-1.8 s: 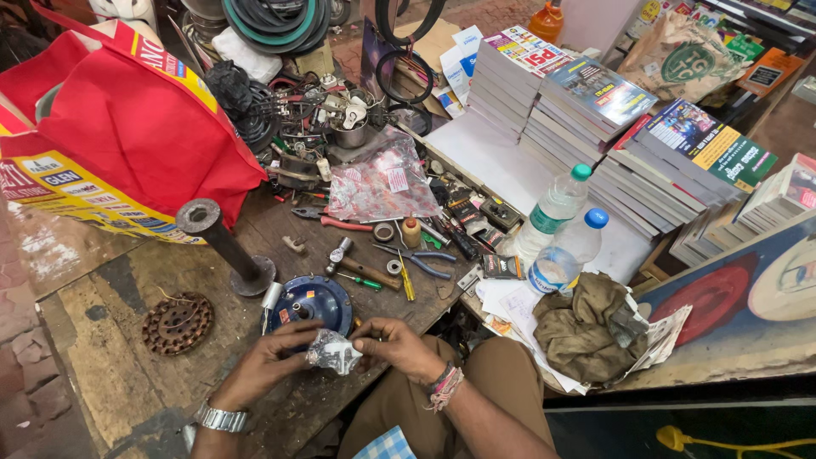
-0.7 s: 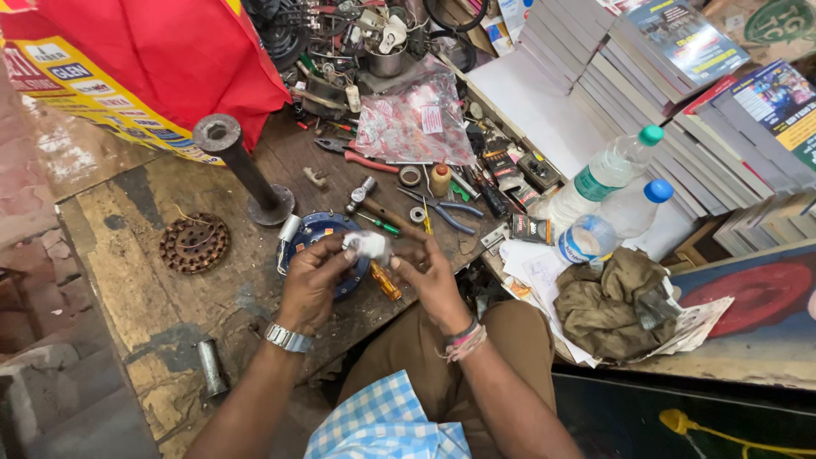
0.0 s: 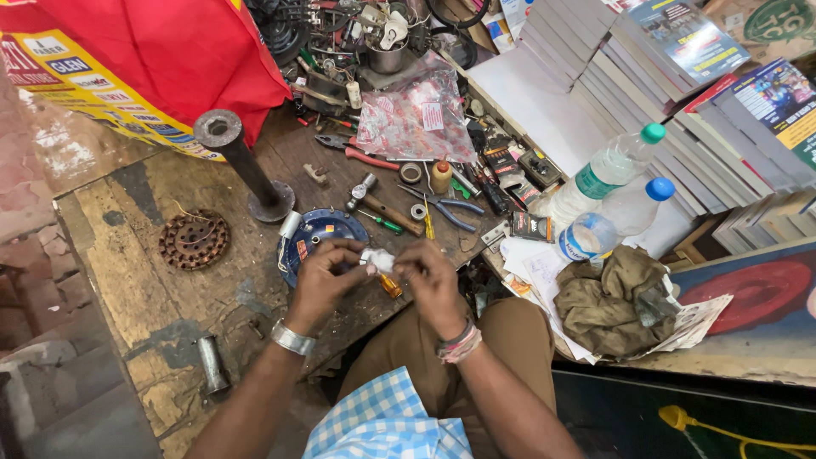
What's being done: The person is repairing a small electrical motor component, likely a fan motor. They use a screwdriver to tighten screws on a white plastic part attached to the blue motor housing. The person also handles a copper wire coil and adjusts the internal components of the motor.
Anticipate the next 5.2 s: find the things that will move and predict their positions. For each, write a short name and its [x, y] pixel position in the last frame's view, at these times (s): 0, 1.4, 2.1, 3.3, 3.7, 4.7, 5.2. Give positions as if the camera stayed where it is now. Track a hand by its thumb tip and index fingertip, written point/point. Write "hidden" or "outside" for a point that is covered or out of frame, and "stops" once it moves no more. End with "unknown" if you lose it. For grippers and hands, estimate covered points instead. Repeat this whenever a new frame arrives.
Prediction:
small clear plastic wrapper: [379, 261] [376, 329] hidden hidden hidden hidden hidden
white plastic clamp: [377, 260] [303, 256] [358, 276] [430, 218] [428, 217] [380, 247] [378, 244]
left hand: [369, 273]/[363, 266] [300, 251]/[299, 252] [337, 280]/[344, 279] [407, 235]/[405, 232] [405, 235]/[406, 229] [373, 254]/[363, 248] [375, 253]/[368, 251]
right hand: [401, 267]/[401, 264] [398, 310]/[397, 316] [372, 289]/[371, 270] [442, 233]/[444, 220] [437, 232]/[439, 218] [392, 260]/[390, 248] [388, 260]/[388, 246]

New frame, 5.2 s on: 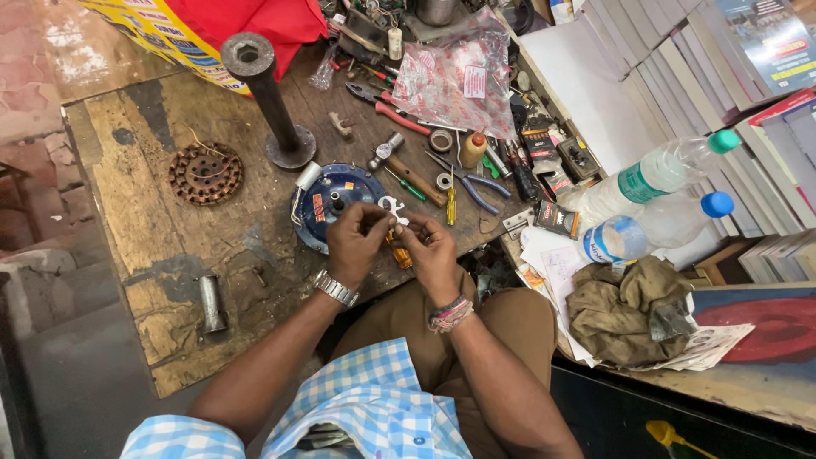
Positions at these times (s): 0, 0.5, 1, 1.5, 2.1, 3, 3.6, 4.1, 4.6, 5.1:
white plastic clamp: [393, 210] [392, 211] [386, 222] [390, 222] [378, 234] [337, 207] [344, 207] [346, 213] [350, 211] [345, 203]
white cylindrical capacitor with wires: [309, 176] [309, 176] [309, 176] [309, 176] [325, 170] [370, 184] [370, 182] [367, 182] [345, 168] [338, 168]
left hand: [389, 220]/[382, 216] [389, 219]/[379, 203] [375, 221]/[376, 209] [334, 193]/[321, 187] [346, 207]/[335, 203] [336, 225]/[337, 189] [351, 216]/[340, 191] [356, 246]/[323, 186] [358, 234]/[307, 192] [344, 217]/[336, 190]
right hand: [401, 228]/[402, 214] [400, 228]/[400, 215] [397, 231]/[397, 215] [396, 232]/[405, 215] [389, 244]/[389, 225] [348, 216]/[351, 200] [358, 208]/[351, 191] [358, 214]/[354, 195] [362, 220]/[362, 204] [356, 210]/[358, 194]

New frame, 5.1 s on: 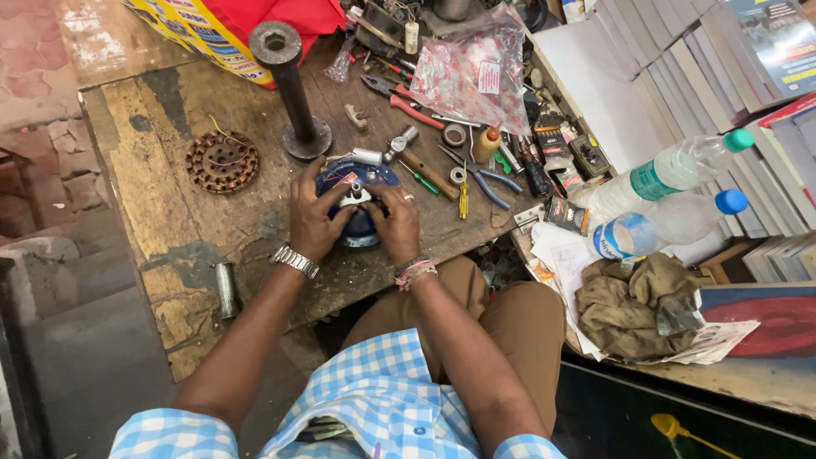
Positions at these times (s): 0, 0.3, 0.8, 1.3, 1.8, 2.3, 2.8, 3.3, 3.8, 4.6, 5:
thin yellow screwdriver: [463, 195] [463, 195] [463, 195] [459, 188] [409, 193] [381, 218] [379, 217] [375, 215] [377, 215] [375, 214] [382, 216]
right hand: [366, 203]/[369, 187] [367, 202]/[368, 186] [399, 213]/[401, 191] [446, 207]/[457, 190] [413, 213]/[418, 194] [379, 233]/[384, 218] [375, 224]/[378, 218] [374, 216]/[383, 215] [380, 211]/[382, 226] [373, 217]/[383, 221] [378, 215]/[390, 215]

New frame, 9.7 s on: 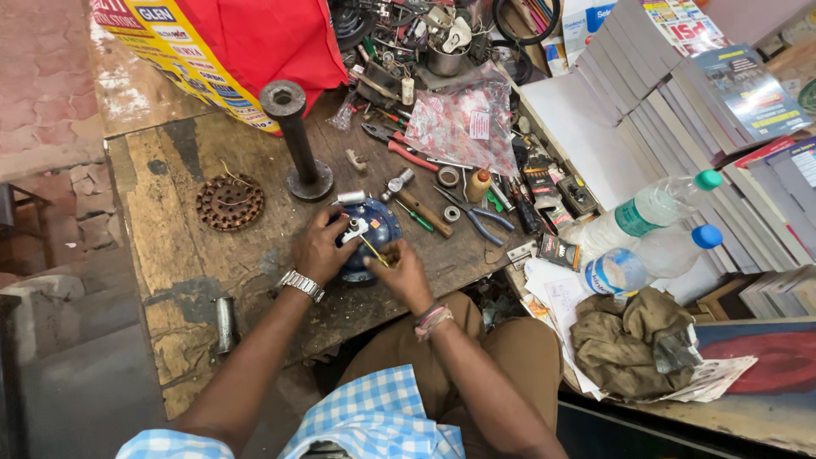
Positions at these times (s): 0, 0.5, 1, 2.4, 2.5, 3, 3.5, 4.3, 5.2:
white plastic clamp: [356, 229] [356, 229] [357, 228] [347, 239] [346, 236] [343, 241] [342, 239] [357, 233] hidden
thin yellow screwdriver: [377, 255] [381, 254] [380, 252] [397, 228] [390, 229] [405, 224] [439, 231] [377, 233] [378, 236]
white cylindrical capacitor with wires: [351, 198] [351, 198] [351, 198] [385, 219] [386, 217] [392, 219] [439, 244] [366, 235] [366, 238]
left hand: [361, 238]/[350, 219] [361, 239]/[352, 219] [362, 237]/[352, 218] [353, 251]/[347, 215] [349, 254]/[348, 211] [341, 250]/[366, 216] [337, 251]/[343, 207] [349, 236]/[349, 226] [354, 234]/[355, 230]
right hand: [369, 249]/[380, 246] [371, 255]/[380, 248] [374, 257]/[381, 243] [378, 233]/[377, 223] [372, 237]/[369, 223] [387, 229]/[405, 215] [430, 253]/[437, 240] [366, 240]/[369, 234] [366, 248]/[369, 230]

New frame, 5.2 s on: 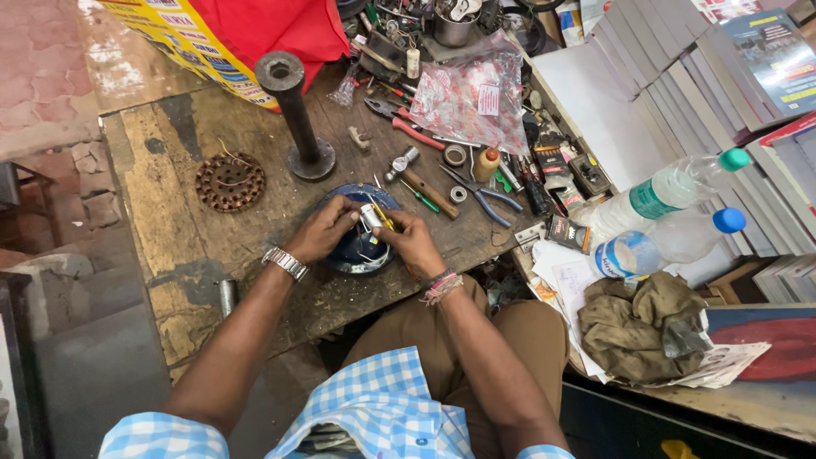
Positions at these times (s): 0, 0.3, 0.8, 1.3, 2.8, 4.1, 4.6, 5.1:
thin yellow screwdriver: [383, 217] [379, 216] [383, 214] [378, 208] [425, 220] [387, 235] [388, 226] [391, 222]
white cylindrical capacitor with wires: [370, 218] [368, 215] [367, 214] [365, 207] [357, 203] stops
left hand: [358, 215]/[359, 210] [359, 213]/[362, 208] [358, 209]/[356, 194] [361, 208]/[357, 185] [356, 212]/[348, 213] [365, 256]/[358, 246] [355, 251]/[353, 245] [345, 246]/[336, 191]
right hand: [370, 229]/[373, 210] [371, 226]/[374, 205] [365, 221]/[377, 212] [360, 217]/[373, 204] [408, 224]/[415, 225] [368, 249]/[372, 234] [362, 241]/[373, 231] [366, 228]/[380, 218]

